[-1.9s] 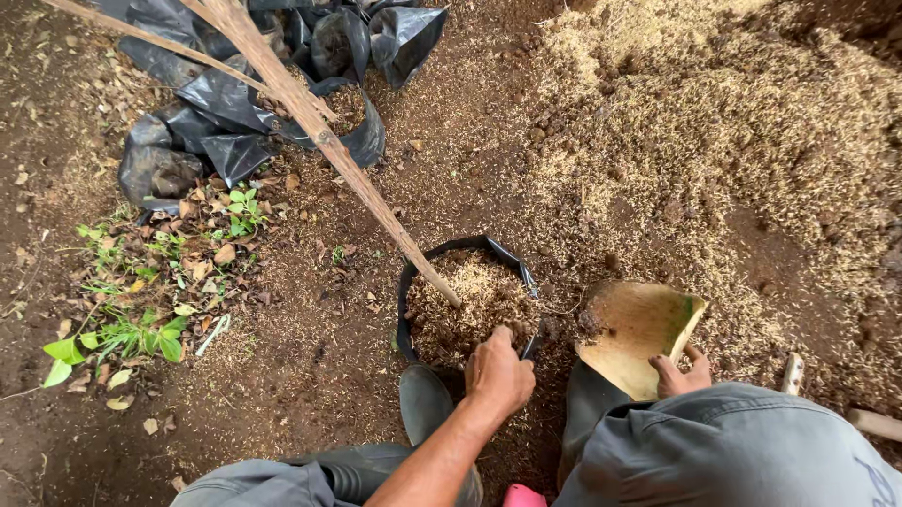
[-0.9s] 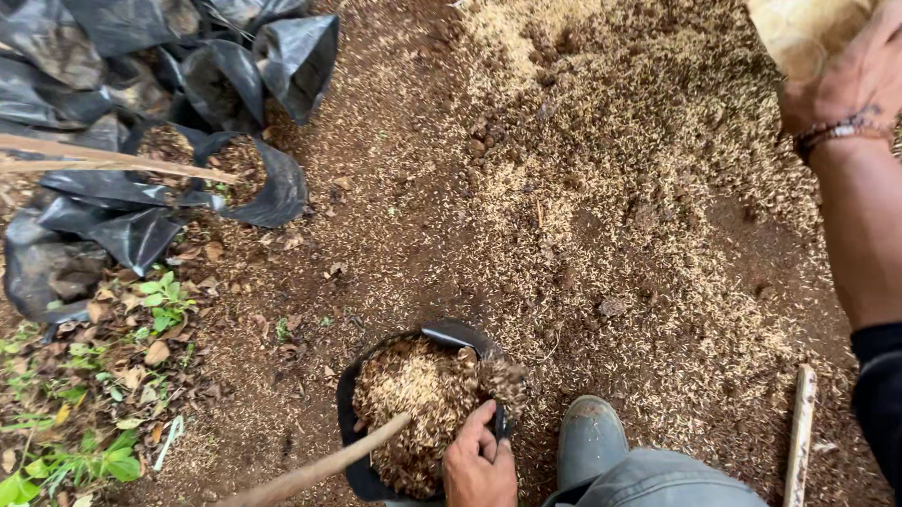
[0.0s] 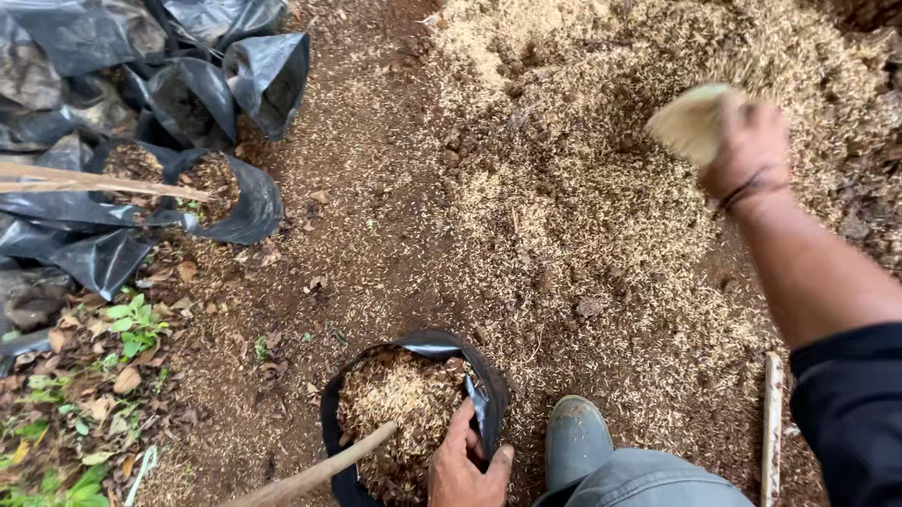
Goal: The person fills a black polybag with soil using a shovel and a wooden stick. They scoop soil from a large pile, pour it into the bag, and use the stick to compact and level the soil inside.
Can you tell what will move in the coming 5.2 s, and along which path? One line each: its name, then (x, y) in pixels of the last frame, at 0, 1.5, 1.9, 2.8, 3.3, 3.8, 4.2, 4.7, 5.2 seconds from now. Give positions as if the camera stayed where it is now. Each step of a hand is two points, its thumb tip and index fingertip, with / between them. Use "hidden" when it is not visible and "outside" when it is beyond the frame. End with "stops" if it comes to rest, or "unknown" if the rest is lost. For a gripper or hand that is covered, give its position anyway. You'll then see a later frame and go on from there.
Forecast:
cut plastic scoop: (693, 123) (613, 251) (439, 375) (595, 359) stops
black polybag with soil and sapling: (411, 420) (412, 413) (406, 462) (413, 427) (415, 423) (413, 401) (428, 399) (411, 379) (421, 374)
left hand: (500, 451)/(468, 393) (381, 432)/(381, 415) (350, 421)/(349, 371) (410, 404)/(406, 409) (375, 423)/(358, 401) (349, 432)/(362, 458) (357, 417)/(369, 443) (378, 420)/(346, 412) (504, 380)/(491, 386)
right hand: (725, 156)/(727, 95) (666, 298)/(652, 269) (504, 366)/(464, 300) (485, 370)/(517, 387) (479, 352)/(508, 349) (462, 319)/(490, 342) (467, 317)/(486, 330) (512, 289)/(534, 289) (722, 438)/(761, 415)

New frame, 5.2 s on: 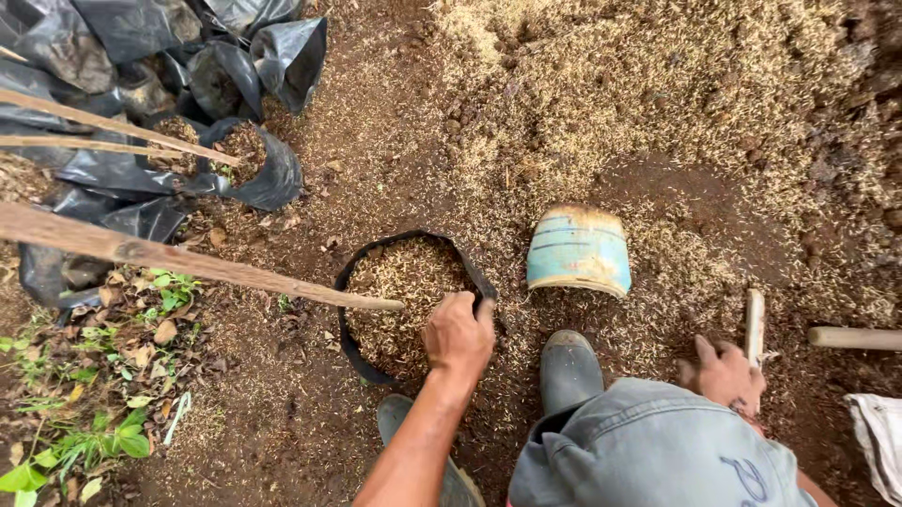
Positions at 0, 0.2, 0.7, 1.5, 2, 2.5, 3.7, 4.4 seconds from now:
black polybag with soil and sapling: (413, 306) (416, 304) (403, 304) (388, 310) (404, 302) (396, 320) (405, 293) (440, 295)
short wooden stick: (754, 331) (772, 339) (649, 208) (337, 193) (377, 164) (734, 276) (596, 368) (596, 368)
left hand: (486, 304)/(474, 311) (475, 303)/(471, 319) (480, 315)/(468, 323) (476, 299)/(475, 319) (485, 298)/(480, 325) (355, 346)/(353, 313) (406, 389)/(402, 384) (396, 296)/(406, 289)
right hand: (686, 358)/(719, 335) (752, 367)/(791, 362) (774, 33)/(753, 102) (284, 249)/(335, 267) (322, 208)/(370, 227) (676, 237)/(673, 225) (433, 356)/(444, 351) (399, 337)/(413, 329)

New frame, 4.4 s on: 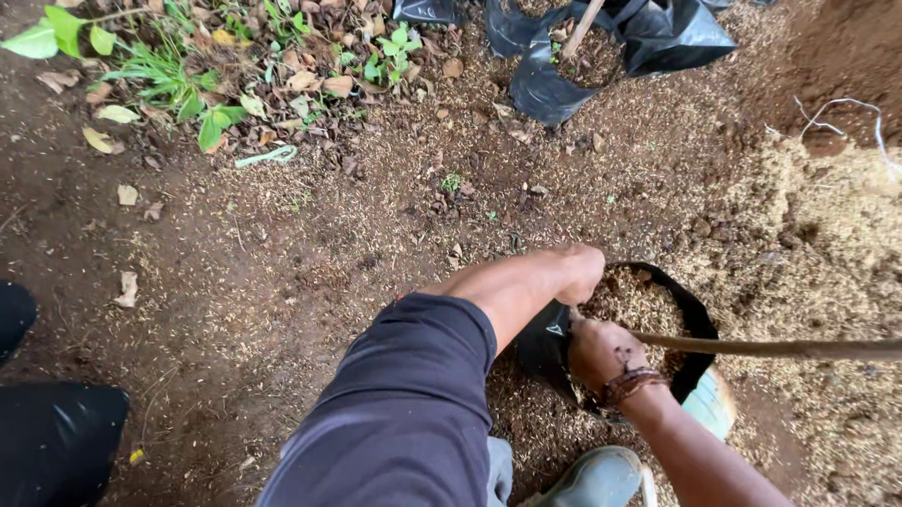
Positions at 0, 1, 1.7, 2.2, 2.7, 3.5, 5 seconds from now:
cut plastic scoop: (709, 403) (709, 403) (709, 403) (709, 403) (709, 403) (709, 403) (819, 467)
black polybag with soil and sapling: (620, 335) (635, 343) (632, 354) (628, 351) (639, 360) (636, 357) (679, 349)
left hand: (573, 293)/(579, 295) (626, 277)/(606, 274) (666, 263)/(624, 274) (647, 287)/(619, 283) (626, 286)/(604, 279) (558, 304)/(553, 298) (614, 354)/(624, 333)
right hand: (577, 334)/(585, 338) (653, 356)/(644, 331) (631, 322)/(632, 311) (660, 324)/(647, 320) (716, 348)/(712, 350) (685, 347)/(698, 367) (808, 499)/outside

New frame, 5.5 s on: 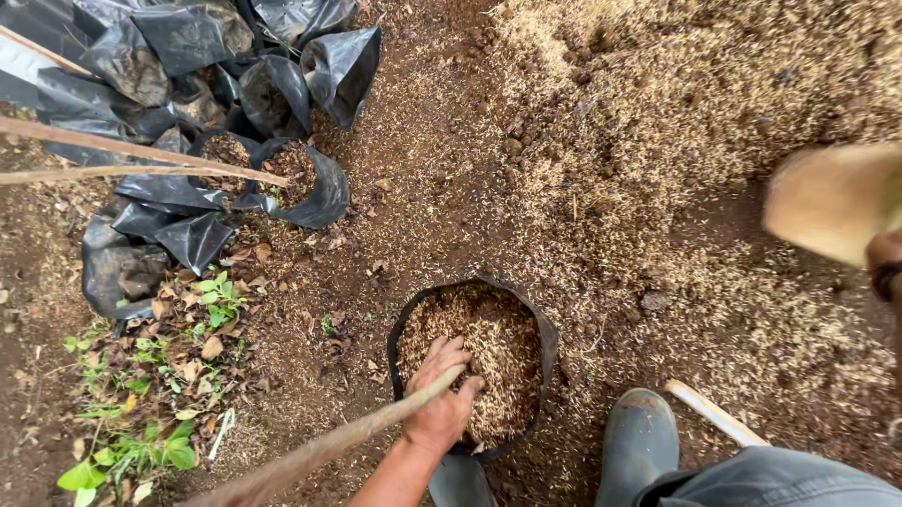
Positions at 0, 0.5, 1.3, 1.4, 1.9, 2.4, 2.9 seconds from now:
cut plastic scoop: (837, 201) (680, 154) (614, 265) (615, 253) (447, 325) (759, 234) (618, 315)
left hand: (480, 379)/(467, 355) (477, 380)/(464, 355) (482, 365)/(468, 341) (482, 366)/(466, 340) (422, 372)/(412, 314) (497, 372)/(441, 323) (495, 360)/(476, 328)
right hand: (843, 221)/(847, 214) (732, 146)/(717, 136) (644, 272)/(635, 250) (657, 260)/(647, 238) (536, 272)/(489, 252) (807, 245)/(813, 205) (679, 330)/(669, 303)

